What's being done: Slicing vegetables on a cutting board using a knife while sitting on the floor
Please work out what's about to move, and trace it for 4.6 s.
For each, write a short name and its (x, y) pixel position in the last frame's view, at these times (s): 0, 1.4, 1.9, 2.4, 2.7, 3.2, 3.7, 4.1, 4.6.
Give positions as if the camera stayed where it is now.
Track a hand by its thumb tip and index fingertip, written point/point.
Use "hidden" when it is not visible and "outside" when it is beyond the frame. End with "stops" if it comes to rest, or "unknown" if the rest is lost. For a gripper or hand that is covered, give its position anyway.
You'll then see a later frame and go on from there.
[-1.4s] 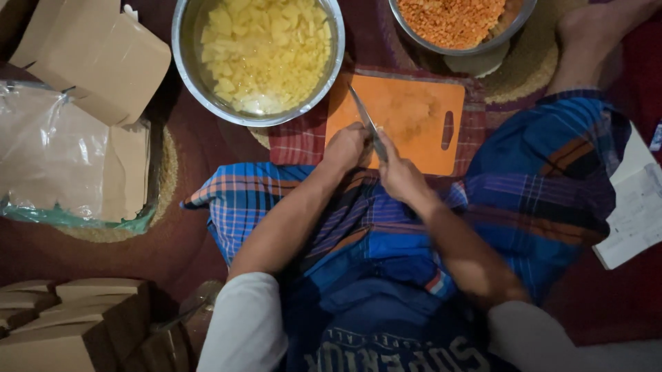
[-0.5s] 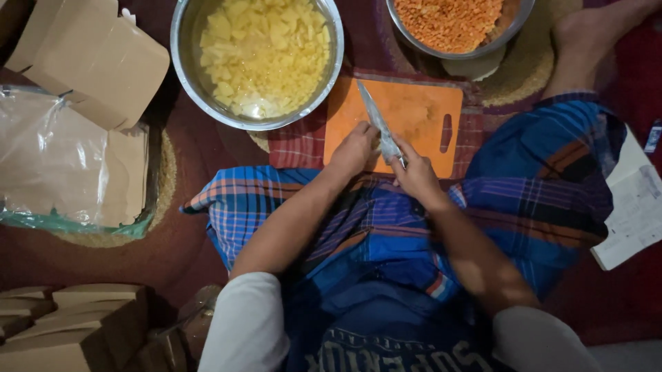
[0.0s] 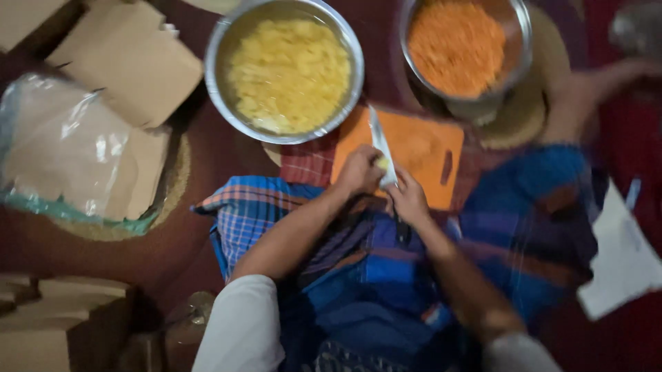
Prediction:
kitchen knife with black handle: (386, 163) (383, 109) (429, 182) (425, 174) (432, 175) (431, 181) (421, 165) (419, 169) (420, 163)
yellow potato wedge: hidden hidden hidden hidden hidden hidden (337, 113) (389, 159) (389, 159)
left hand: (382, 166)/(383, 156) (287, 75)/(281, 62) (294, 85)/(303, 85) (299, 89)/(294, 83) (292, 92)/(288, 86) (289, 107)/(291, 101) (340, 112)/(338, 107) (380, 148)/(377, 150) (301, 94)/(296, 96)
right hand: (388, 183)/(391, 160) (394, 139)/(391, 102) (432, 209)/(436, 177) (428, 203)/(434, 172) (434, 203)/(439, 174) (436, 207)/(438, 176) (425, 190)/(425, 165) stops

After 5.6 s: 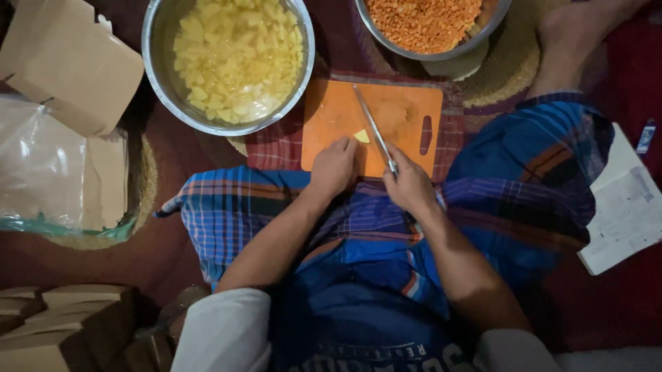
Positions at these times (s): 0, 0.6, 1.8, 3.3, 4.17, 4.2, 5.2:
kitchen knife with black handle: (382, 146) (396, 148) (374, 138) (366, 139) (388, 144) (386, 143) (370, 145)
left hand: (353, 156)/(352, 152) (356, 222)/(348, 217) (365, 142)/(364, 134) (358, 147)/(358, 140) (366, 149)/(371, 138) (367, 150)/(370, 138) (358, 153)/(356, 141)
right hand: (387, 171)/(386, 144) (402, 172)/(400, 150) (380, 166)/(378, 141) (374, 163)/(371, 142) (389, 164)/(390, 141) (388, 163)/(389, 141) (375, 168)/(374, 149)

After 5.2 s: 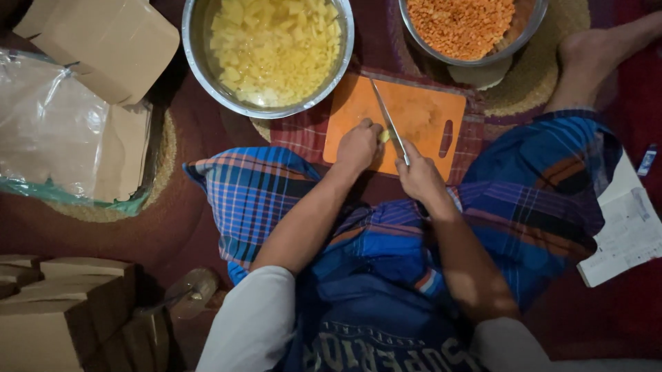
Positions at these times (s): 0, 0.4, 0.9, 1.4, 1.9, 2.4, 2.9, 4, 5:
kitchen knife with black handle: (396, 138) (393, 133) (391, 125) (383, 125) (382, 128) (410, 131) (394, 136) (321, 55) (441, 142)
yellow potato wedge: (385, 135) (384, 134) (382, 131) (379, 136) (379, 138) (385, 133) (388, 141) (318, 52) hidden
left hand: (381, 147)/(380, 135) (382, 143)/(383, 131) (379, 143)/(380, 130) (378, 143)/(379, 132) (375, 135)/(380, 133) (379, 146)/(384, 126) (384, 152)/(387, 132) (310, 63)/(309, 52) (288, 53)/(291, 28)
right hand: (400, 161)/(400, 143) (398, 160)/(399, 140) (392, 150)/(393, 131) (386, 148)/(387, 129) (385, 153)/(387, 133) (409, 148)/(414, 139) (398, 153)/(397, 148) (339, 83)/(328, 64) (453, 184)/(446, 153)

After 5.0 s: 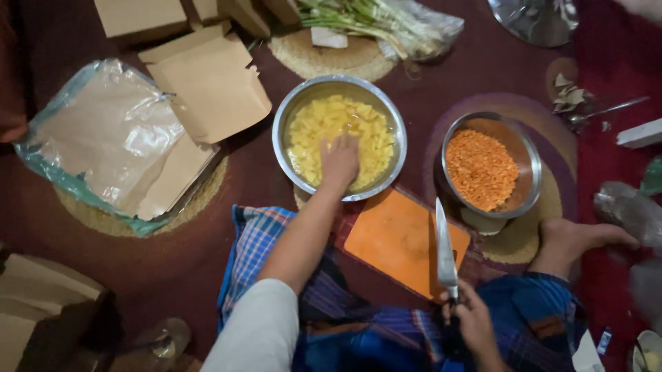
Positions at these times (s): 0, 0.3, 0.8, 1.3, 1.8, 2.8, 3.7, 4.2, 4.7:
kitchen knife with black handle: (447, 267) (433, 261) (420, 262) (418, 263) (417, 259) (426, 258) (420, 265) (417, 263) (415, 260)
left hand: (347, 155)/(354, 139) (346, 156)/(350, 157) (367, 163)/(363, 147) (352, 161)/(354, 152) (354, 146)/(356, 146) (400, 225)/(402, 222) (402, 246)/(394, 247) (405, 247)/(397, 245) (407, 249)/(404, 243)
right hand: (452, 308)/(449, 278) (436, 300)/(437, 271) (427, 298)/(425, 269) (424, 296)/(422, 269) (423, 295)/(420, 270) (430, 292)/(429, 264) (421, 289)/(420, 269) (421, 283)/(417, 270) (419, 280)/(416, 266)

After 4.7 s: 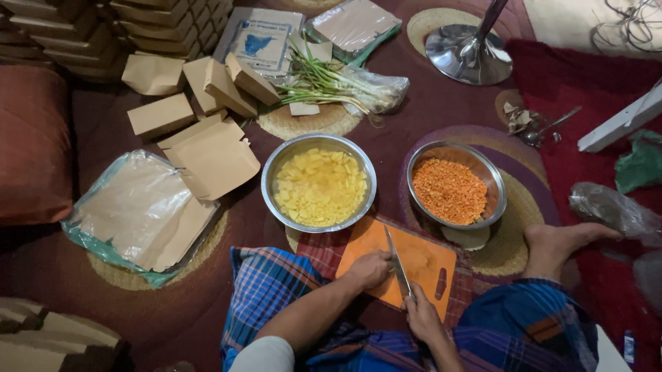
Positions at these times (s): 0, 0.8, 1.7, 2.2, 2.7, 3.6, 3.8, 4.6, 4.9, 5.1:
kitchen knife with black handle: (402, 278) (400, 276) (399, 267) (396, 269) (392, 257) (394, 267) stops
left hand: (396, 271)/(394, 267) (395, 269)/(394, 269) (392, 261)/(388, 268) (385, 277)/(384, 267) (385, 277)/(386, 268) (390, 271)/(389, 267) stops
right hand: (409, 297)/(406, 284) (406, 297)/(403, 282) (402, 284)/(406, 270) (399, 288)/(401, 282) (394, 281)/(396, 275) (396, 284)/(400, 290) stops

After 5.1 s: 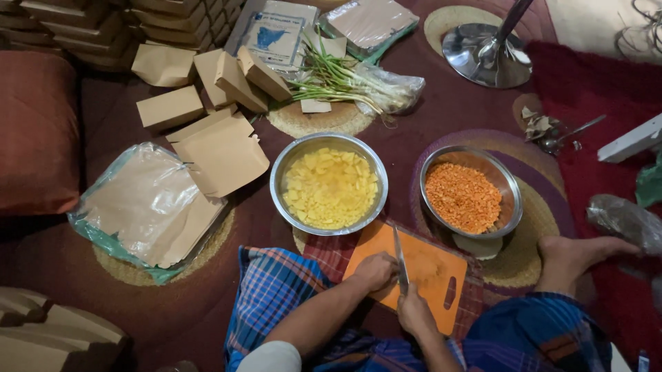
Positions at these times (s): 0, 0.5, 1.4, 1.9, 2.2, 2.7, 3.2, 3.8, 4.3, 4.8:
kitchen knife with black handle: (402, 272) (400, 271) (399, 267) (420, 273) (424, 273) (419, 279) (408, 280) (404, 272) (396, 262) (394, 263)
right hand: (402, 294)/(407, 296) (399, 287)/(403, 286) (395, 282)/(399, 278) (416, 293)/(421, 290) (421, 293)/(426, 288) (419, 296)/(424, 295) (410, 302)/(412, 293) (407, 292)/(409, 288) (396, 286)/(401, 284) (395, 284)/(399, 281)

